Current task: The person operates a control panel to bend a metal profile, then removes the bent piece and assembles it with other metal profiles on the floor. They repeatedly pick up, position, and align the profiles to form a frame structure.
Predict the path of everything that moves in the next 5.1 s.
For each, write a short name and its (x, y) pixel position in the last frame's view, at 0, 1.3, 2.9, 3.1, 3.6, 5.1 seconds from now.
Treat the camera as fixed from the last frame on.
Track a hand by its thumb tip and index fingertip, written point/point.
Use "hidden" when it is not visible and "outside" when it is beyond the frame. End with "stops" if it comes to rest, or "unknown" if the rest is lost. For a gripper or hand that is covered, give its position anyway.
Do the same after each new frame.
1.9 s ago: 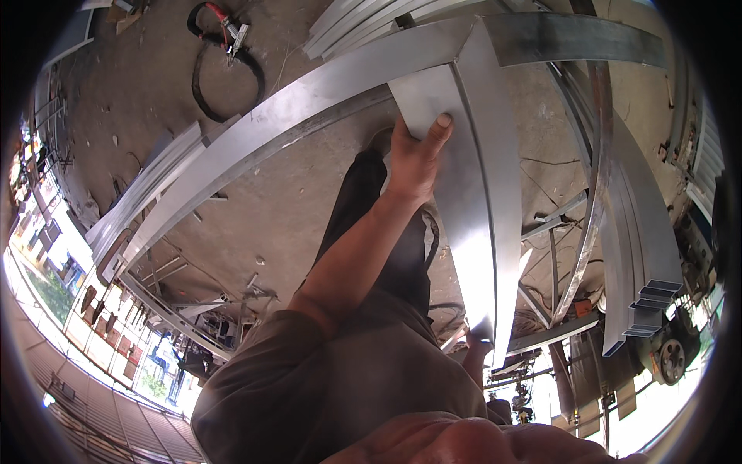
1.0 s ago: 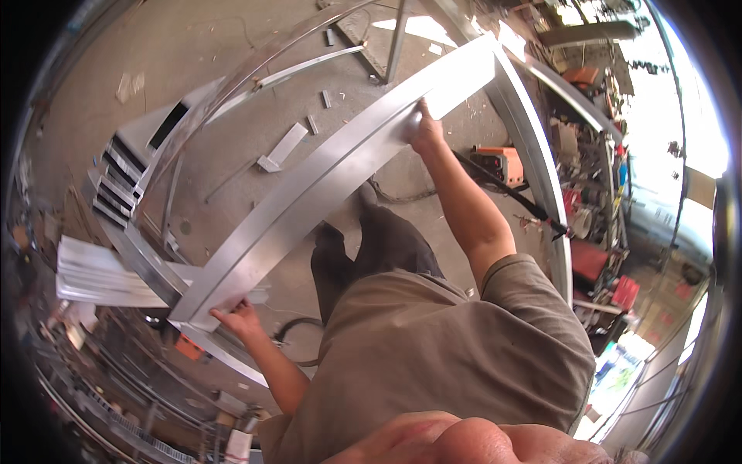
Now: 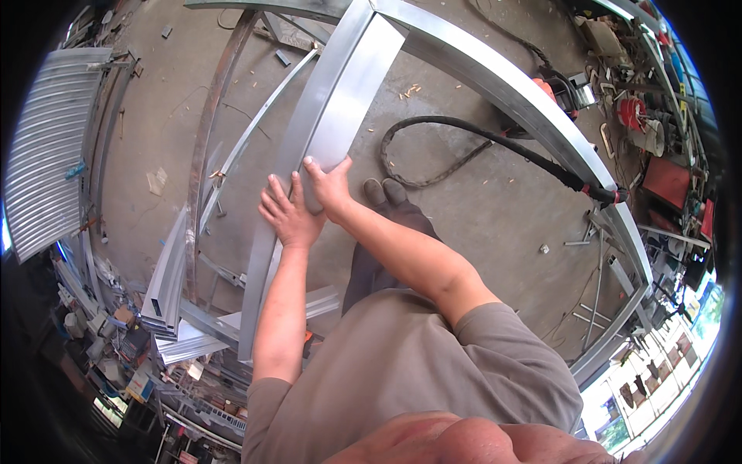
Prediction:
welding gun with red handle: (614, 195) (614, 195) (643, 134) (544, 76) (433, 70) (433, 69)
left hand: (325, 205)/(293, 173) (323, 194)/(298, 162) (313, 197)/(295, 159) (315, 195)/(297, 158) stops
right hand: (307, 159)/(338, 154) (316, 165)/(339, 159) (635, 132)/(634, 114) (540, 105)/(533, 79) (450, 76)/(439, 41) (445, 74)/(434, 40)

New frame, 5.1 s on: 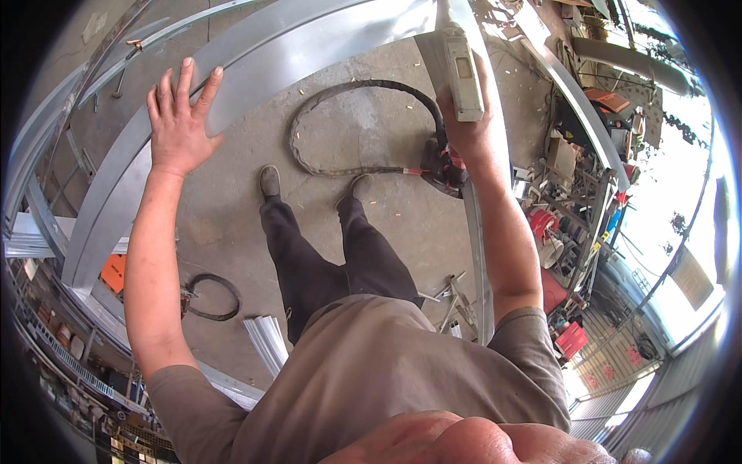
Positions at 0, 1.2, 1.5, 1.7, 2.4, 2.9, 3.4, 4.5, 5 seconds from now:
welding gun with red handle: (461, 75) (463, 80) (464, 82) (465, 90) (464, 78) (462, 83) (460, 81) (455, 81) (453, 88)
right hand: (447, 89)/(468, 54) (447, 95)/(468, 59) (445, 96)/(467, 62) (449, 107)/(467, 69) (449, 94)/(468, 58) (451, 99)/(466, 63) (446, 98)/(464, 61) (447, 98)/(463, 61) (444, 108)/(462, 71)

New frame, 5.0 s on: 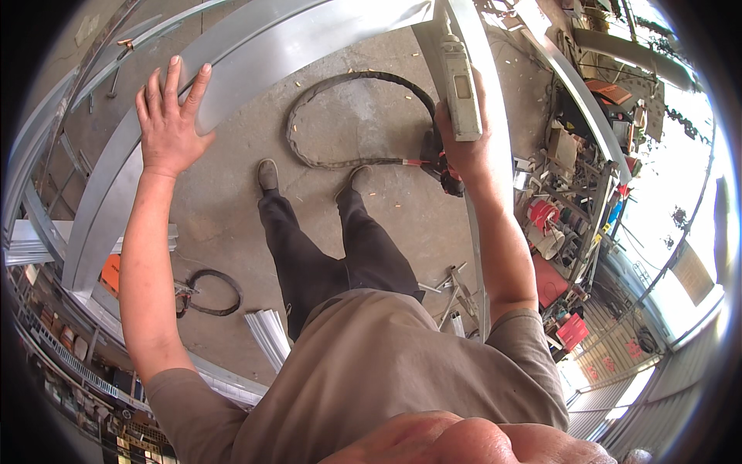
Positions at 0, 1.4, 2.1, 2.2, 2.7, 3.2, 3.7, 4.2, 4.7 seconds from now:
silver rectangular metal tube: (238, 82) (188, 102) stops
welding gun with red handle: (460, 88) (366, 296) (300, 433) (334, 415) (529, 359) (560, 288) (521, 263) (514, 260) (518, 325)
left hand: (205, 124)/(210, 63) (200, 143)/(177, 96) (138, 200)/(109, 170) (136, 201)/(109, 171) (143, 216)/(109, 199) (258, 249)/(252, 243) (267, 245)/(260, 245) (291, 251)/(282, 243) (24, 203)/(44, 194)
right hand: (448, 106)/(467, 66) (387, 241)/(405, 217) (390, 261)/(398, 247) (406, 260)/(414, 247) (487, 276)/(494, 269) (545, 244)/(543, 244) (504, 229)/(500, 230) (502, 222)/(494, 220) (533, 195)/(540, 186)

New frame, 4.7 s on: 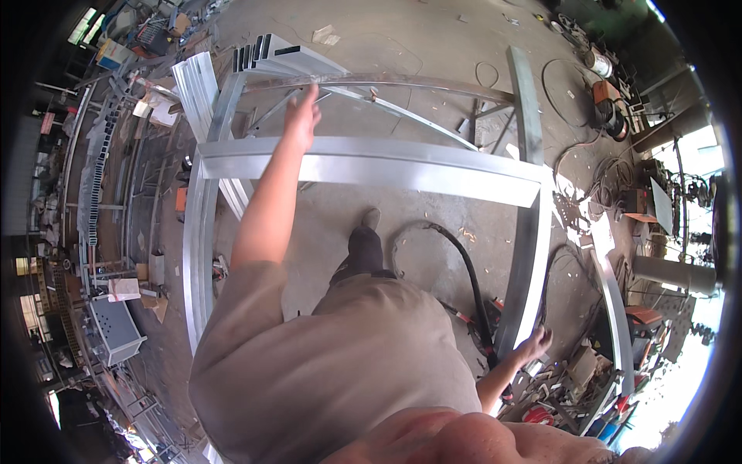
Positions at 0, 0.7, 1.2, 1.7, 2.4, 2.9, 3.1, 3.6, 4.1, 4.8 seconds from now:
silver rectangular metal tube: (299, 58) (326, 27) (272, 110) (234, 197) (313, 208) (338, 200) (353, 200) (352, 200) (355, 200) (416, 204)
left hand: (316, 88)/(300, 100) (317, 7)/outside unknown
right hand: (542, 328)/(548, 329) (379, 137)/(383, 136) (376, 57)/(338, 62) (524, 108)/(509, 113) (517, 233)/(506, 227) (508, 228)/(497, 219) (501, 222)/(494, 216) (499, 222)/(486, 219) (498, 220)/(482, 219) (515, 223)/(508, 226)

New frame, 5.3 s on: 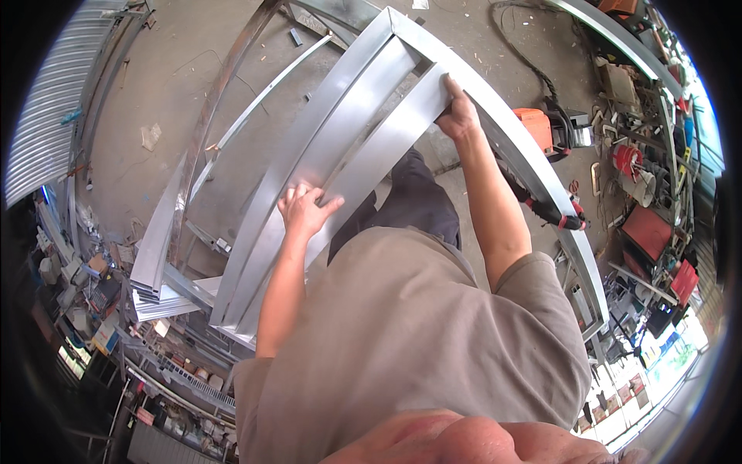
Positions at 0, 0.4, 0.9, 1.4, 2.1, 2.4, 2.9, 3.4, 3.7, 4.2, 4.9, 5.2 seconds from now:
silver rectangular metal tube: (354, 180) (367, 171) (364, 158) (363, 159) (357, 176) (323, 224) (317, 239) (315, 242) (321, 240) (325, 244) (352, 210) (352, 215)
left hand: (341, 203)/(320, 195) (334, 219)/(317, 210) (326, 215)/(310, 208) (324, 217)/(307, 210) (335, 210)/(316, 200) (283, 249)/(279, 262) (268, 302)/(279, 286) (264, 304)/(273, 287) (269, 300)/(275, 282) (269, 305)/(277, 288) (261, 309)/(273, 295) (264, 314)/(274, 301)
right hand: (444, 80)/(437, 73) (447, 83)/(439, 82) (433, 75)/(424, 75) (433, 75)/(424, 80) (440, 77)/(432, 78) (452, 68)/(441, 71) (460, 57)/(455, 57) (475, 56)/(463, 54) (495, 56)/(484, 54) (491, 64)/(478, 64) (463, 77)/(445, 78) (464, 82)/(444, 83)

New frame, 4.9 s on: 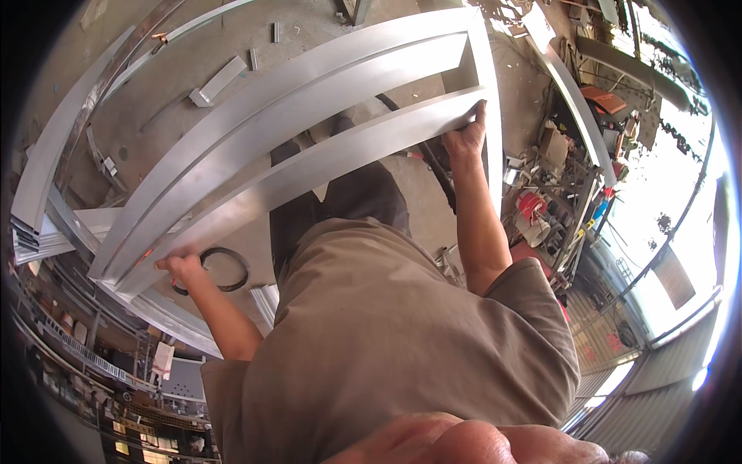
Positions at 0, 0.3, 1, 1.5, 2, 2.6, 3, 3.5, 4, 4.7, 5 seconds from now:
silver rectangular metal tube: (307, 172) (304, 177) (314, 164) (340, 140) (400, 122) (398, 120) (406, 130) (421, 157) outside outside (105, 13)
left hand: (152, 264)/(164, 246) (155, 271)/(165, 253) (148, 269)/(159, 247) (146, 231)/(139, 247) (399, 116)/(383, 91) (395, 116)/(372, 93) (393, 138)/(366, 119) (488, 158)/(451, 134) (595, 71)/(537, 16) (67, 190)/(56, 185) (42, 233)/(31, 246)
right hand: (485, 100)/(463, 88) (485, 105)/(461, 93) (480, 94)/(461, 83) (472, 89)/(457, 84) (470, 87)/(449, 81) (467, 87)/(446, 81) (483, 106)/(459, 102) (617, 141)/(609, 130) (631, 193)/(624, 180) outside outside

